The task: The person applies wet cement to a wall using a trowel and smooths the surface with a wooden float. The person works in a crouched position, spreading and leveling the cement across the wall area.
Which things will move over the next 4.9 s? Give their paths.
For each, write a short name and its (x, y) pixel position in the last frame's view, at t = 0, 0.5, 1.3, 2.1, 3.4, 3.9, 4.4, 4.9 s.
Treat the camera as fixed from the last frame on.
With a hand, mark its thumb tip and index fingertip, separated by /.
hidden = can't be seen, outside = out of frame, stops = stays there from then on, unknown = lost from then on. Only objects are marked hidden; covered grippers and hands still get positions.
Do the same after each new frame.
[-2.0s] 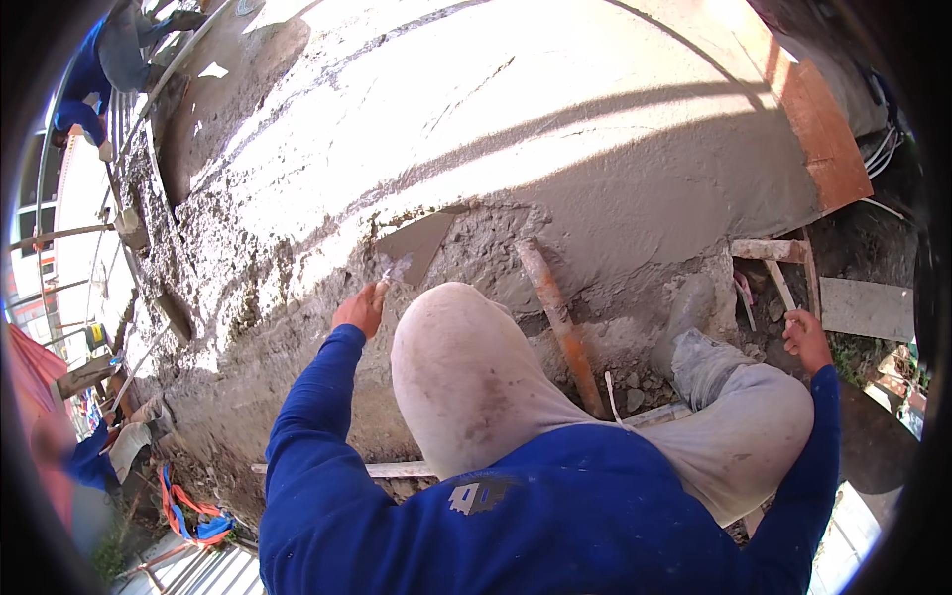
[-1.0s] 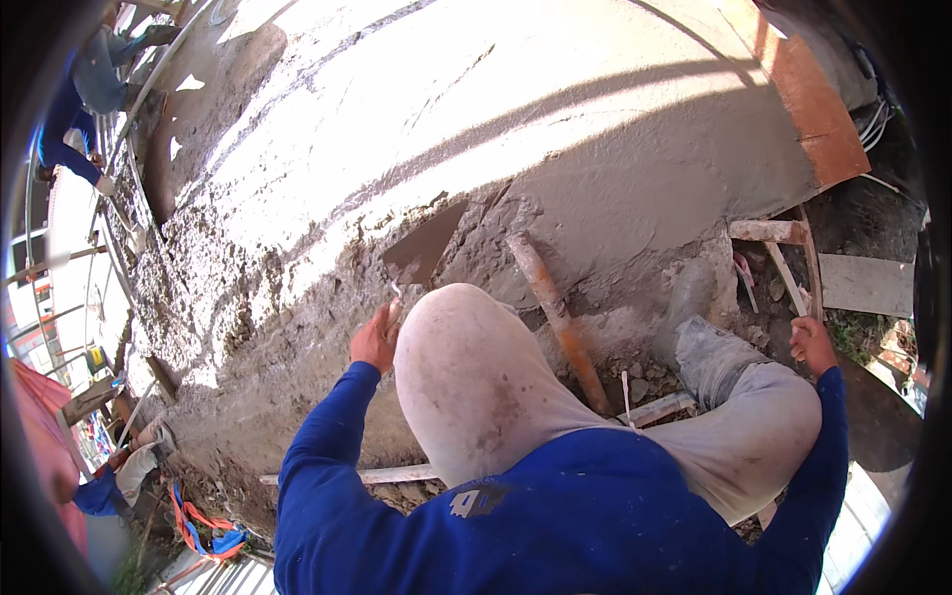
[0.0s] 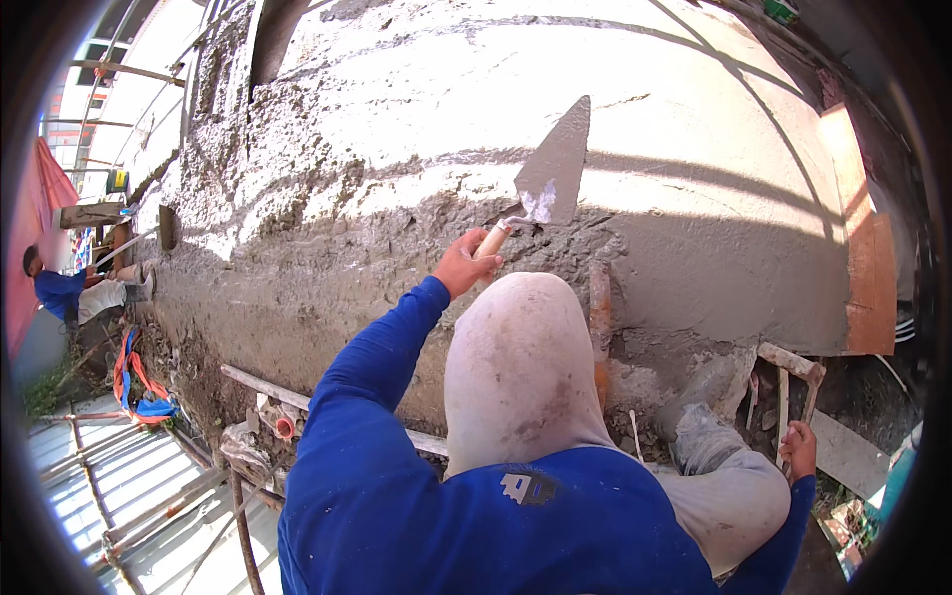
pointed steel trowel with wooden handle: (549, 181) (568, 262) (533, 247) hidden (482, 267) (497, 250) (574, 234) (458, 229)
left hand: (500, 261)/(496, 245) (500, 290)/(491, 289) (476, 273)/(462, 273) (443, 306)/(437, 303) (429, 290)/(414, 290) (452, 271)/(437, 272) (532, 257)/(514, 262) (424, 272)/(414, 280)
right hand: (793, 431)/(791, 424) (788, 438)/(785, 436) (787, 436)/(784, 434) (784, 451)/(781, 447) (785, 442)/(782, 439) (788, 435)/(786, 432) (794, 439)/(791, 436) (795, 418)/(792, 414)

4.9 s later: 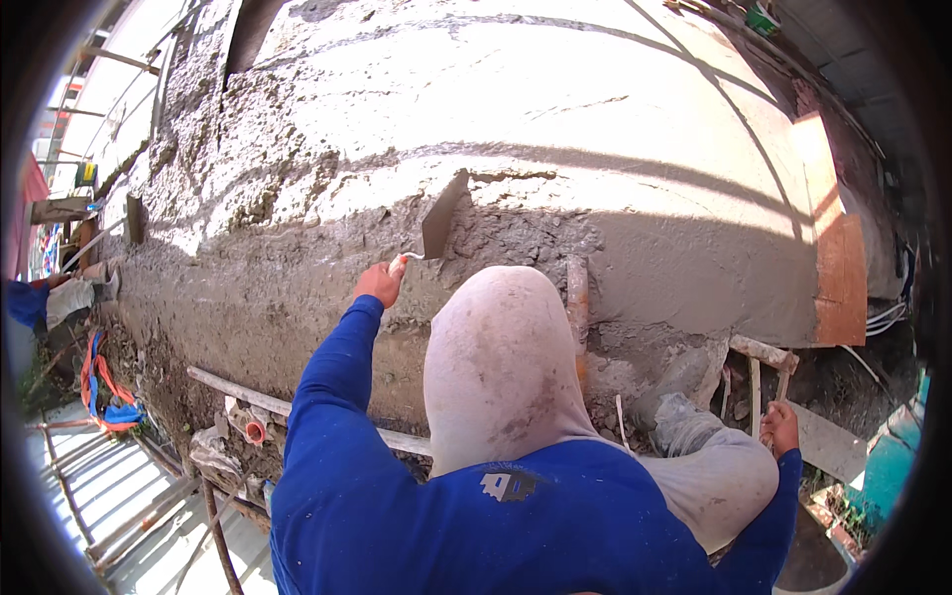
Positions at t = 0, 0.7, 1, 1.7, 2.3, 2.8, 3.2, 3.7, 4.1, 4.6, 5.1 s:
pointed steel trowel with wooden handle: (437, 223) hidden hidden (540, 254) (563, 183) (673, 229) (617, 252) (600, 247) (595, 263) (633, 255) (663, 227)
left hand: (403, 266)/(391, 274) (421, 296)/(415, 287) (412, 319)/(418, 304) (485, 277)/(492, 259) (517, 209)/(522, 187) (612, 378)/(630, 356) (604, 398)/(624, 379) (607, 387)/(627, 370) (614, 388)/(635, 371) (608, 371)/(625, 353) (592, 288)/(585, 254)
right hand: (773, 408)/(770, 405) (768, 427)/(764, 425) (766, 427)/(763, 424) (766, 431)/(762, 428) (745, 327)/(745, 322) (654, 284)/(650, 290) (605, 285)/(611, 293) (596, 285)/(605, 286) (604, 308)/(612, 308) (648, 303)/(659, 300) (709, 237)/(714, 225)

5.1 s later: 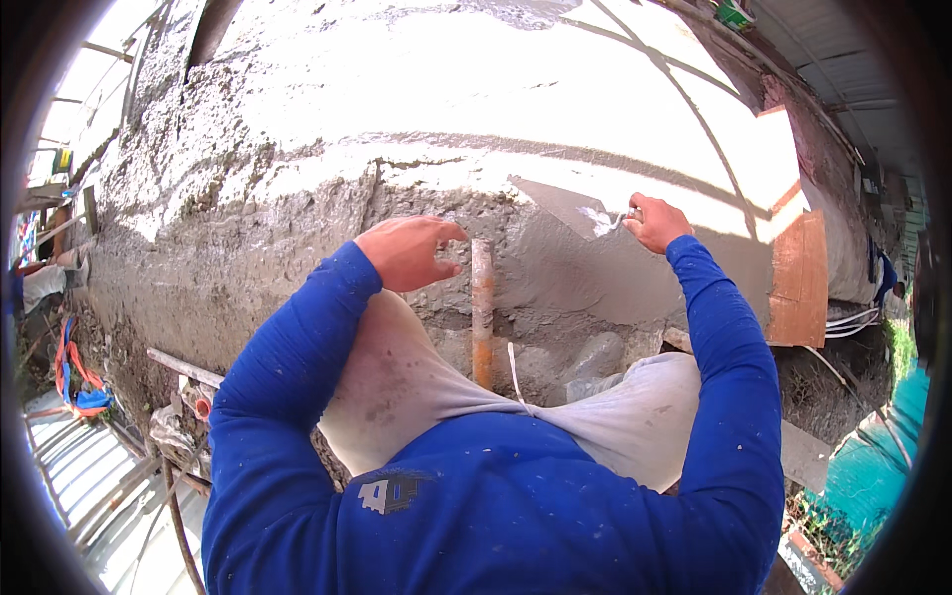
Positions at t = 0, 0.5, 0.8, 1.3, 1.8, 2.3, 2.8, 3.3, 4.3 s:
pointed steel trowel with wooden handle: (576, 211) (564, 313) (548, 252) (536, 228) (561, 244) (535, 224) (495, 175) (489, 215) (490, 205)
left hand: (457, 270)/(459, 237) (464, 357)/(449, 315) (486, 431)/(468, 383) (475, 466)/(453, 427) (476, 457)/(453, 418) (481, 458)/(461, 418) (489, 456)/(468, 411) (495, 473)/(479, 417) (464, 475)/(444, 426)
right hand: (627, 222)/(636, 209) (594, 285)/(593, 270) (579, 219)/(577, 205) (573, 207)/(575, 195) (595, 219)/(597, 205) (573, 205)/(579, 192) (547, 217)/(547, 205) (514, 243)/(520, 240) (532, 193)/(542, 184)

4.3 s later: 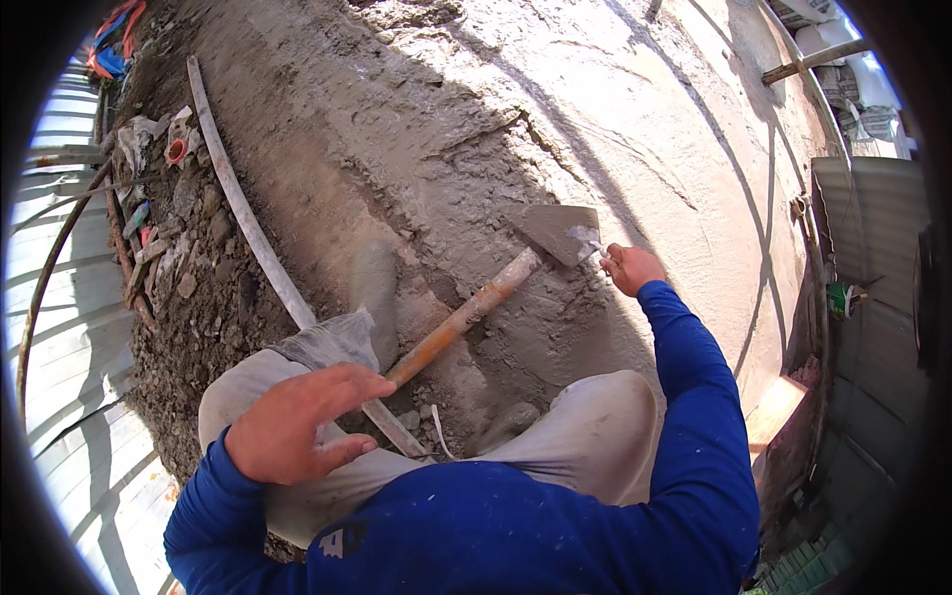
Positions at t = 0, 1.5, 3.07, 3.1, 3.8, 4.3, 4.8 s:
pointed steel trowel with wooden handle: (564, 234) (601, 280) (563, 358) (559, 362) (538, 349) (543, 336) (629, 264)
left hand: (368, 450)/(391, 389) (393, 442)/(416, 387) (278, 349)/(284, 320) (279, 347)/(286, 319) (283, 328)/(291, 305) (285, 334)/(293, 311) (214, 401)/(210, 380)
right hand: (603, 260)/(615, 261) (630, 313)/(637, 315) (616, 359)/(617, 348) (607, 360)/(609, 350) (584, 348)/(594, 349) (590, 343)/(600, 350) (657, 303)/(661, 313)

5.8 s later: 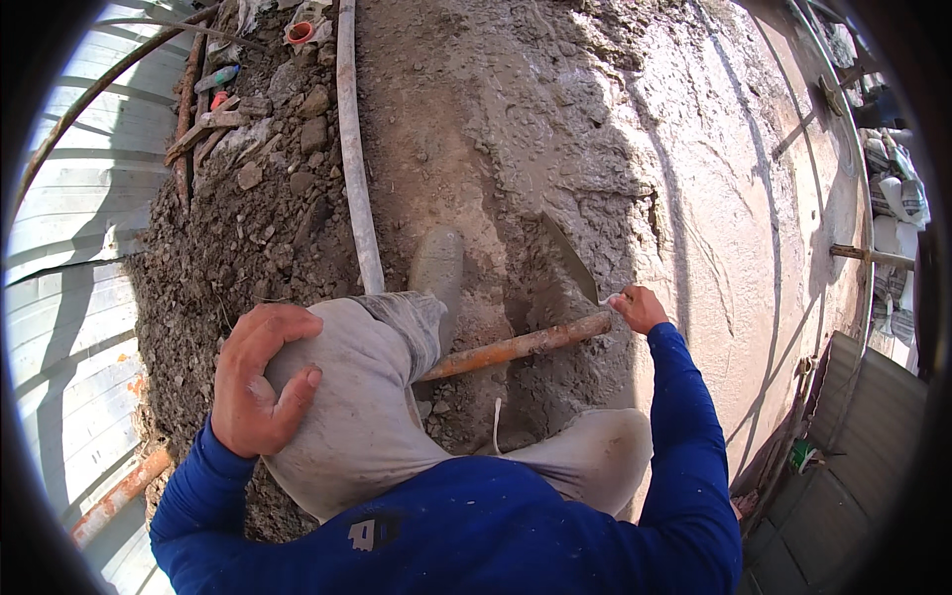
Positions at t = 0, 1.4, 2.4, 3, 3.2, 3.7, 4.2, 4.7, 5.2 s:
pointed steel trowel with wooden handle: (574, 265) (530, 211) (569, 257) (558, 245) (559, 239) (659, 252) (673, 328) (582, 363) (617, 361)
left hand: (312, 380)/(308, 330) (310, 393)/(304, 344) (342, 406)/(335, 358) (328, 402)/(316, 356) (327, 403)/(317, 357) (407, 386)/(415, 337) (430, 274)/(438, 229) (280, 325)/(283, 317) (297, 343)/(299, 332)
right hand: (611, 300)/(624, 302) (554, 251)/(566, 258) (589, 298)/(599, 305) (586, 287)/(595, 294) (587, 285)/(596, 288) (610, 295)/(604, 288) (668, 377)/(668, 386) (606, 393)/(614, 391) (632, 394)/(639, 396)

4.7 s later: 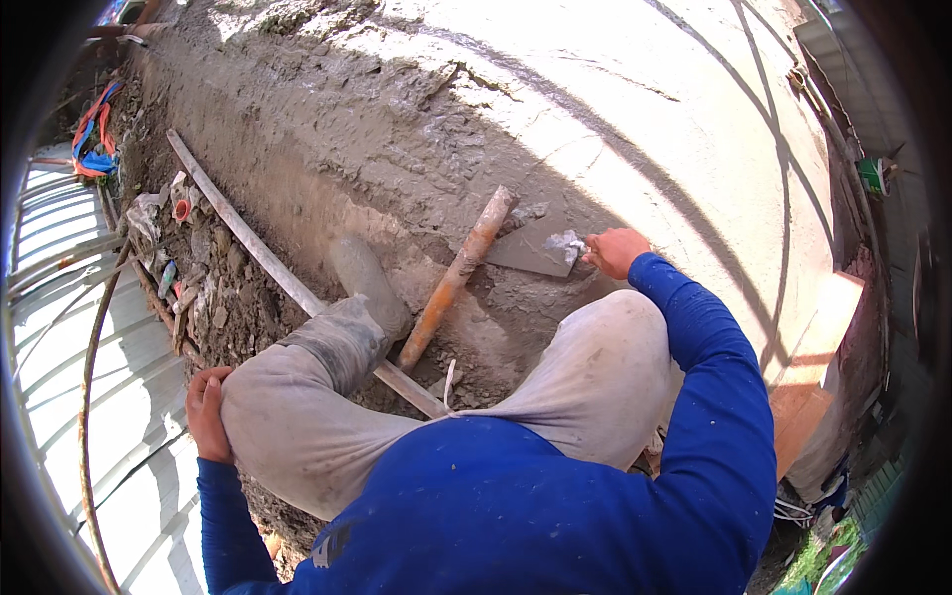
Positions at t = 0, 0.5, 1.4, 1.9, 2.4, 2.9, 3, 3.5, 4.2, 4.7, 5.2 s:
pointed steel trowel with wooden handle: (541, 248) (571, 221) (543, 211) (564, 192) (565, 235) (578, 209) (586, 190) (545, 256) (600, 278) (536, 167) (610, 300)
left hand: (214, 378)/(225, 374) (220, 380)/(231, 376) (236, 377)/(245, 369) (234, 381)/(243, 374) (237, 377)/(246, 369) (236, 379)/(246, 370) (234, 379)/(244, 369) (234, 371)/(244, 363) (224, 364)/(234, 357) (226, 383)/(234, 375) (225, 382)/(234, 374)
right hand: (588, 258)/(601, 250) (613, 238)/(628, 235) (579, 231)/(594, 226) (601, 213)/(614, 214) (606, 246)/(618, 239) (620, 230)/(632, 233) (624, 218)/(635, 225) (592, 264)/(605, 259) (644, 293)/(657, 288) (582, 174)/(596, 171) (662, 313)/(666, 308)

